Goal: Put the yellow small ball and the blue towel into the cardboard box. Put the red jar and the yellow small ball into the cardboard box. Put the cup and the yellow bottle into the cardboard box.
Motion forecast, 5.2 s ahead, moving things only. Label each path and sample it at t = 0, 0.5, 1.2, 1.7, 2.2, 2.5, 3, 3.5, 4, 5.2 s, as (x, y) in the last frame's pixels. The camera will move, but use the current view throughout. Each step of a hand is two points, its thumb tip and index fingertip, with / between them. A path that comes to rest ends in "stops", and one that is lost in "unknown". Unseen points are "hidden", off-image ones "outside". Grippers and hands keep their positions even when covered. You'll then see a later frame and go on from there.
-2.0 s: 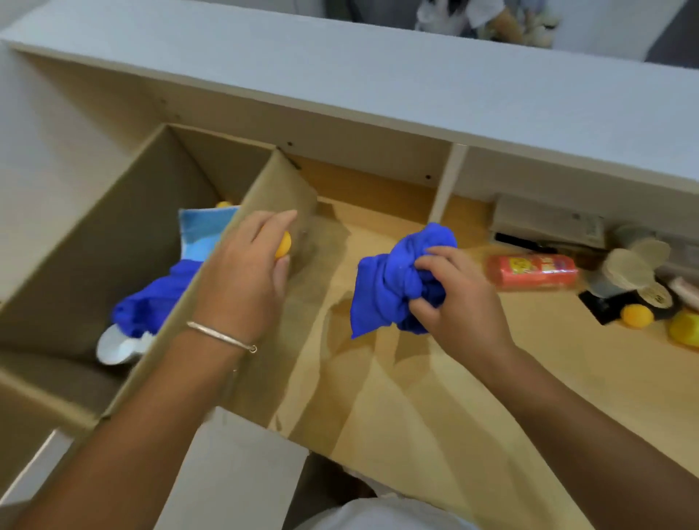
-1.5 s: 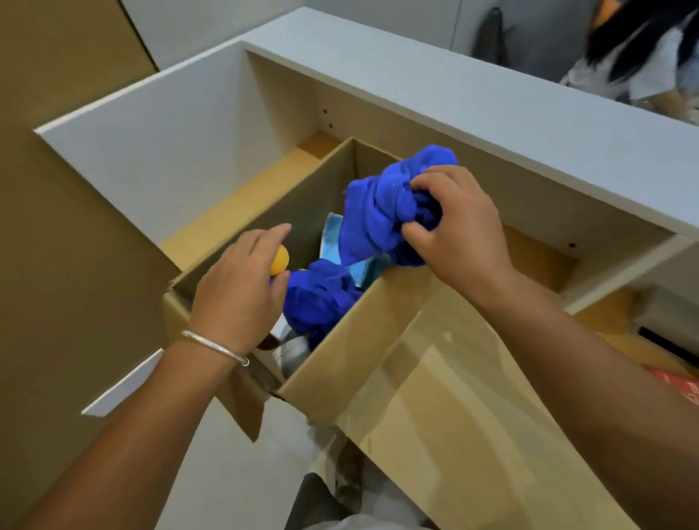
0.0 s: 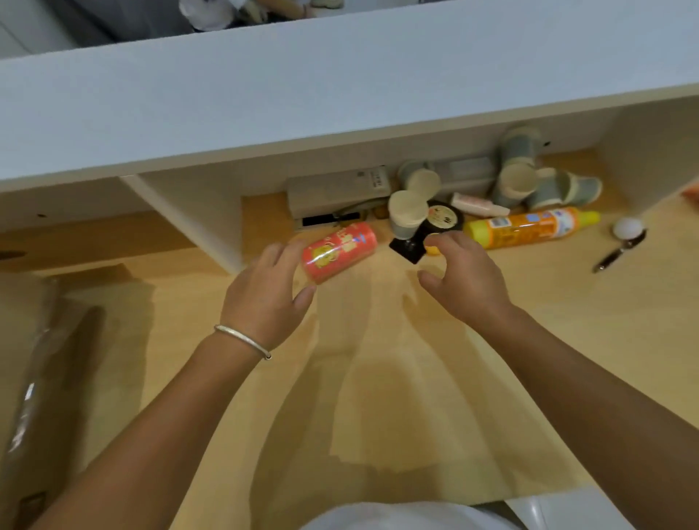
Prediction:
red jar: (339, 251) (354, 246) (320, 268) (68, 331) outside outside outside stops
small yellow ball: (433, 248) (437, 240) (411, 267) (214, 279) outside outside hidden hidden hidden hidden
blue and white paper cup: (407, 213) (407, 213) (407, 213) (407, 213) (407, 213) (407, 213) (407, 213) (407, 213) (407, 213) (317, 263)
yellow and orange bottle: (530, 227) (530, 227) (530, 227) (530, 227) (530, 227) (530, 227) (530, 227) (530, 227) (530, 227) (450, 270)
left hand: (311, 287)/(304, 240) (361, 267)/(347, 224) (319, 295)/(306, 246) (109, 363)/(49, 301) outside outside outside (236, 320)/(205, 256) (392, 250)/(382, 195) (332, 280)/(320, 228)
right hand: (420, 274)/(428, 240) (438, 257)/(440, 226) (412, 277)/(405, 248) (213, 297)/(200, 258) outside outside outside (332, 272)/(337, 229) (471, 255)/(480, 217) (426, 288)/(415, 247)

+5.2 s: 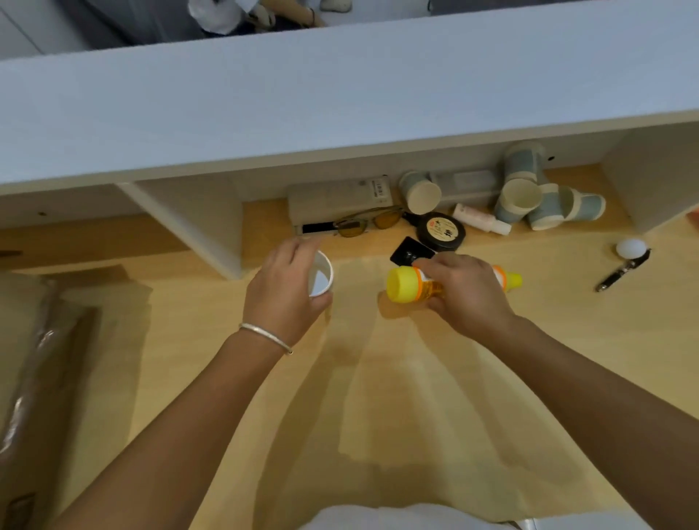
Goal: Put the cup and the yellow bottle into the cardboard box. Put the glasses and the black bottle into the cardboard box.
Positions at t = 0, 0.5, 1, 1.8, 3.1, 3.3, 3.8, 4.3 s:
blue and white paper cup: (315, 274) outside outside outside stops
yellow and orange bottle: (450, 283) (179, 300) outside hidden hidden hidden hidden hidden
yellow-tinted glasses: (368, 223) (368, 223) (368, 223) (368, 223) (368, 223) (371, 227) (323, 268) outside
round black bottle: (440, 231) (440, 231) (440, 231) (440, 231) (437, 229) (433, 232) (417, 259) (117, 312)
left hand: (328, 292)/(319, 239) outside outside outside (364, 235)/(359, 212) (366, 238)/(361, 219) (312, 287)/(306, 263) outside
right hand: (424, 303)/(414, 261) (118, 363)/(79, 311) outside (147, 337)/(121, 294) (436, 245)/(438, 207) (433, 247)/(435, 213) (413, 283)/(421, 240) (107, 355)/(87, 293)

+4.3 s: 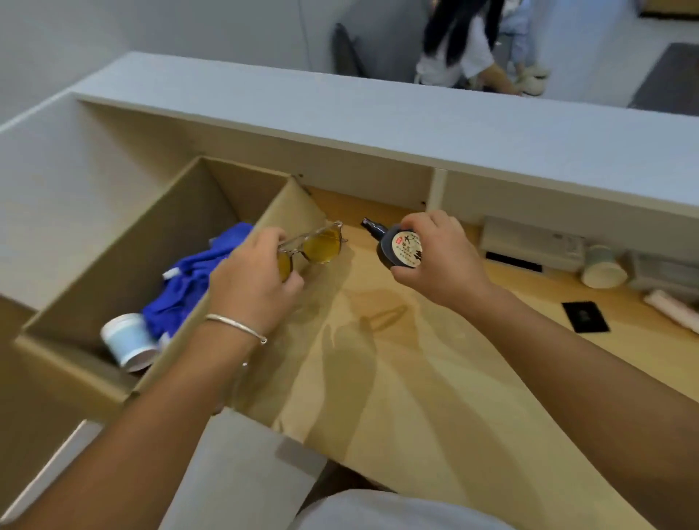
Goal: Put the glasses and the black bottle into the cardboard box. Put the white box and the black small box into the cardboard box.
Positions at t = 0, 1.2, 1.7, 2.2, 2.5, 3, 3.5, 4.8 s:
round black bottle: (402, 248) hidden hidden hidden hidden hidden hidden (247, 234)
white box with barcode: (532, 245) (532, 245) (532, 245) (535, 244) (533, 247) (512, 270) (415, 277) (157, 317)
small black box: (585, 317) (585, 317) (585, 317) (582, 314) (577, 315) (584, 341) (491, 299) hidden
left hand: (294, 270)/(285, 240) (333, 288)/(319, 241) (508, 299)/(505, 257) (523, 271)/(523, 225) (517, 270)/(511, 230) (497, 292)/(482, 254) (413, 318)/(384, 278) (330, 292)/(314, 244)
right hand: (392, 271)/(400, 228) (431, 282)/(442, 246) (587, 327)/(600, 297) (576, 325)/(587, 295) (568, 325)/(581, 297) (564, 339)/(596, 325) (477, 293)/(491, 285) (456, 299)/(470, 269)

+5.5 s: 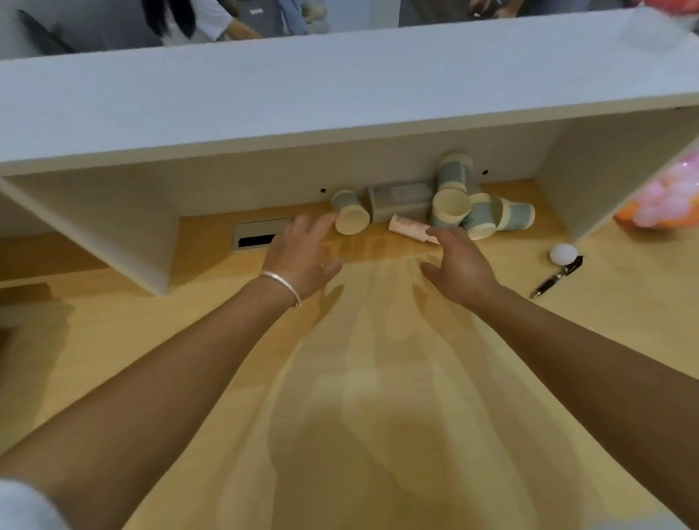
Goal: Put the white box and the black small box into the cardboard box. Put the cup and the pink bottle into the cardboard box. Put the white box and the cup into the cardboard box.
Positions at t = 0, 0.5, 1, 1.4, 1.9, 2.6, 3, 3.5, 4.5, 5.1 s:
blue and white paper cup: (349, 212) (349, 212) (294, 264) outside outside hidden hidden hidden hidden hidden
small pink bottle: (414, 229) (405, 226) (373, 257) (187, 278) outside outside stops
blue and white paper cup: (478, 216) (478, 216) (478, 216) (478, 216) (478, 216) (478, 216) (478, 216) (478, 216) (477, 229) (462, 242)
left hand: (342, 258)/(334, 211) (336, 217)/(342, 186) (275, 265)/(286, 230) outside outside outside (128, 331)/(96, 262) (366, 270)/(352, 218) (397, 231)/(377, 193) (384, 245)/(353, 209)
right hand: (421, 265)/(428, 229) (413, 241)/(410, 218) (377, 268)/(376, 246) (149, 304)/(149, 275) outside outside (258, 298)/(262, 252) (456, 283)/(469, 247) (475, 244)/(478, 204) (457, 258)/(465, 217)

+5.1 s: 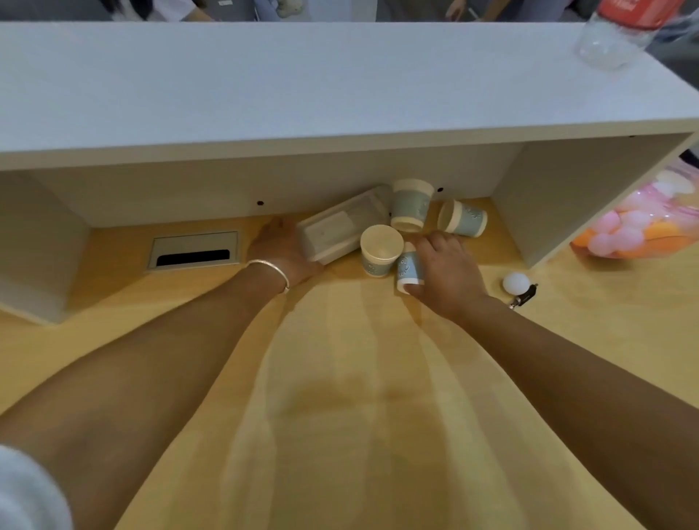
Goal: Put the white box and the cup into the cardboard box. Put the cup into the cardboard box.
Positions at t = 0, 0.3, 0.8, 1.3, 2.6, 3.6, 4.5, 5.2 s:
white box with gray picture: (342, 225) (292, 236) (143, 285) outside outside stops
blue and white paper cup: (411, 268) (398, 265) (256, 288) outside hidden hidden hidden hidden
blue and white paper cup: (380, 249) (380, 249) (380, 249) (380, 249) (380, 249) (380, 257) outside hidden
blue and white paper cup: (411, 204) (411, 204) (411, 204) (411, 204) (411, 204) (454, 311) (178, 327) outside
left hand: (325, 269)/(293, 226) (259, 282)/(222, 236) (62, 371)/(3, 326) outside outside (395, 278)/(374, 223) outside unknown
right hand: (403, 286)/(413, 241) (392, 284)/(403, 238) (254, 321)/(259, 251) outside outside (469, 333)/(464, 274) (123, 383)/(112, 317) unknown

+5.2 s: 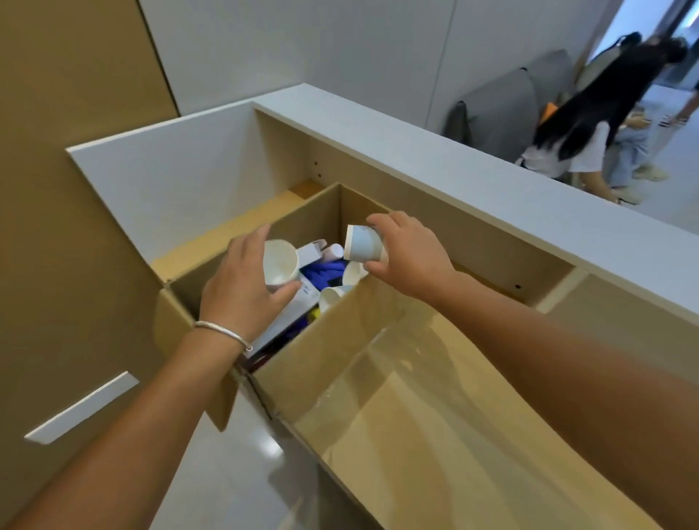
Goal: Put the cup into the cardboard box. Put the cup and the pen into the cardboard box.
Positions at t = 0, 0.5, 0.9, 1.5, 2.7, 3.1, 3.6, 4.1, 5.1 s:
blue and white paper cup: (276, 263) (343, 303) (343, 303) (343, 303) (343, 303) (343, 303) hidden hidden hidden
blue and white paper cup: (365, 244) (369, 280) (369, 280) hidden hidden hidden hidden hidden hidden
open cardboard box: (289, 301) (296, 296) (298, 294) (332, 333) (407, 379) stops
left hand: (300, 282)/(267, 225) (327, 343)/(304, 314) (327, 367)/(318, 348) (390, 447)/(377, 428) outside outside outside outside outside
right hand: (362, 266)/(368, 220) (345, 288)/(356, 274) (365, 319)/(377, 293) (432, 386)/(435, 349) outside outside outside outside outside

